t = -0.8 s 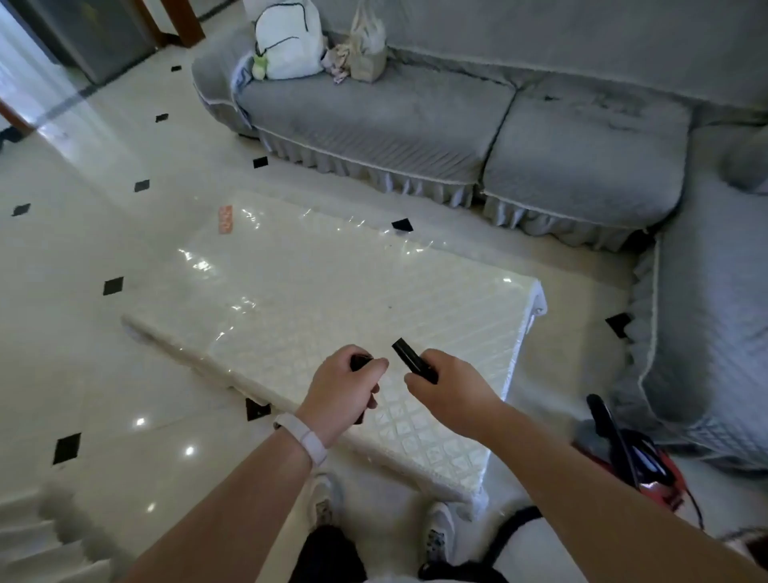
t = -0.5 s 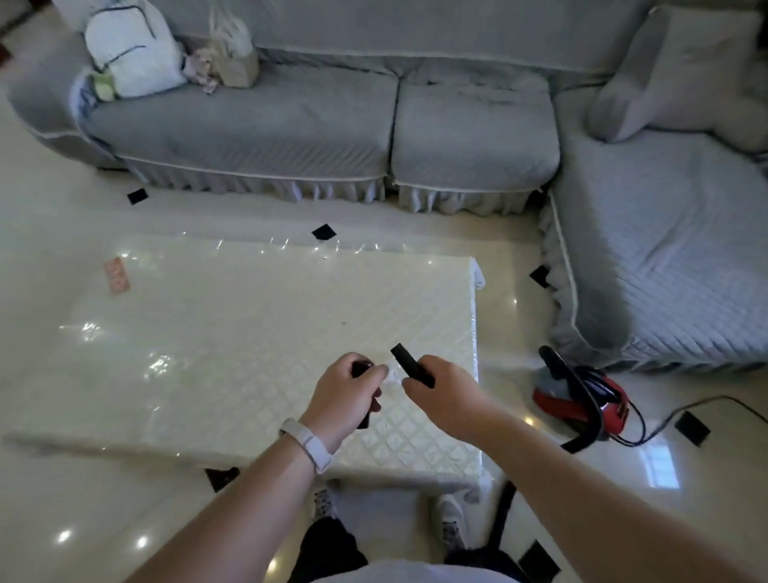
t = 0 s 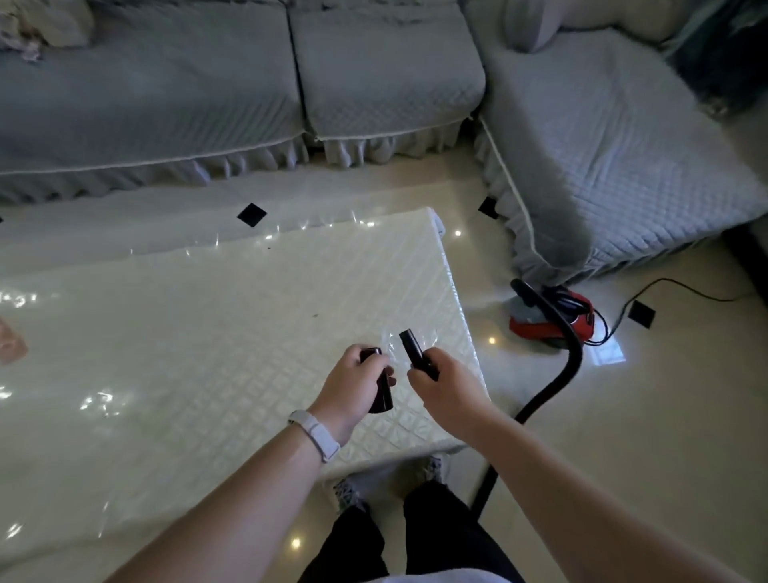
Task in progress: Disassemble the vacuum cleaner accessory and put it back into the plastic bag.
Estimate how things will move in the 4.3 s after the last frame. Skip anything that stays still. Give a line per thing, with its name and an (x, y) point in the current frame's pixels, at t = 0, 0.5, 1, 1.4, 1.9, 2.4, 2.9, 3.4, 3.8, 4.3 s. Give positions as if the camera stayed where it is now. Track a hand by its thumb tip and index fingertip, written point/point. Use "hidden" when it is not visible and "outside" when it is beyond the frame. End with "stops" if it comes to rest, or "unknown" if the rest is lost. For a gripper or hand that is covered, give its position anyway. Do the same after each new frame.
black crevice nozzle: (418, 355) (437, 345) (456, 353) (472, 353) (467, 356) (448, 354) (444, 379) (421, 357) (421, 365) (418, 364)
black vacuum brush attachment: (379, 382) (424, 357) (445, 359) (461, 359) (457, 362) (441, 364) (431, 381) (418, 366) (414, 374) (411, 370)
clear plastic zip bag: (386, 343) (386, 343) (386, 343) (386, 343) (386, 351) (423, 351) (424, 363) (415, 368) (414, 376) (409, 374)
left hand: (385, 352)/(386, 354) (427, 338)/(428, 339) (451, 342)/(445, 346) (441, 344)/(421, 333) (425, 340)/(424, 350) (427, 340)/(432, 336) (429, 355)/(439, 348) (422, 354)/(435, 350) (406, 374)/(406, 361) (401, 379)/(401, 373)
right hand: (413, 372)/(419, 379) (431, 354)/(431, 358) (444, 360)/(449, 363) (463, 360)/(466, 364) (458, 361)/(460, 366) (441, 363)/(449, 369) (422, 362)/(426, 380) (429, 363)/(430, 372) (442, 366)/(448, 375) (435, 353)/(426, 354)

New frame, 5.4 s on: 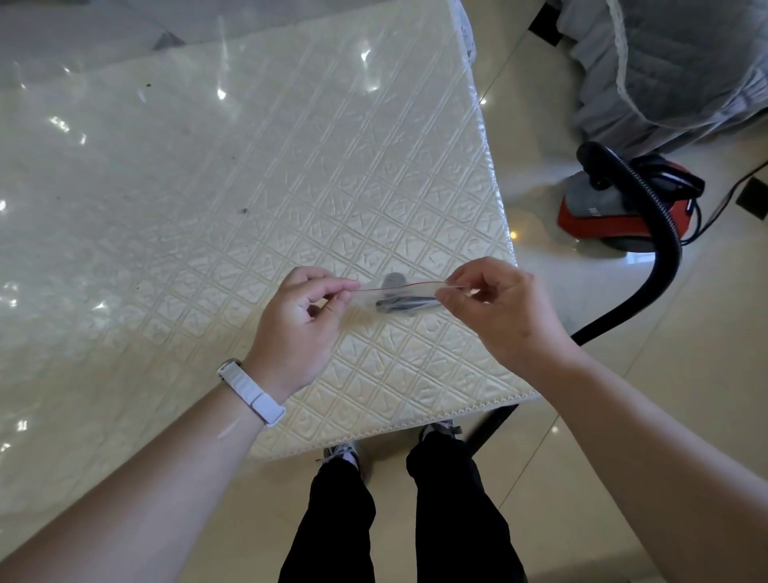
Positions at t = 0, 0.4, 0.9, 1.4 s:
black crevice nozzle: (410, 304) (422, 316) (390, 322) (390, 330)
black vacuum brush attachment: (395, 290) (404, 307) (373, 306) (373, 338)
clear plastic zip bag: (400, 299) (401, 310) (374, 316) (380, 310)
left hand: (347, 293)/(359, 286) (347, 301)/(354, 299) (314, 313)/(317, 321) (326, 284)/(331, 288)
right hand: (436, 292)/(449, 297) (442, 286)/(439, 288) (428, 294)/(424, 302) (418, 260)/(416, 269)

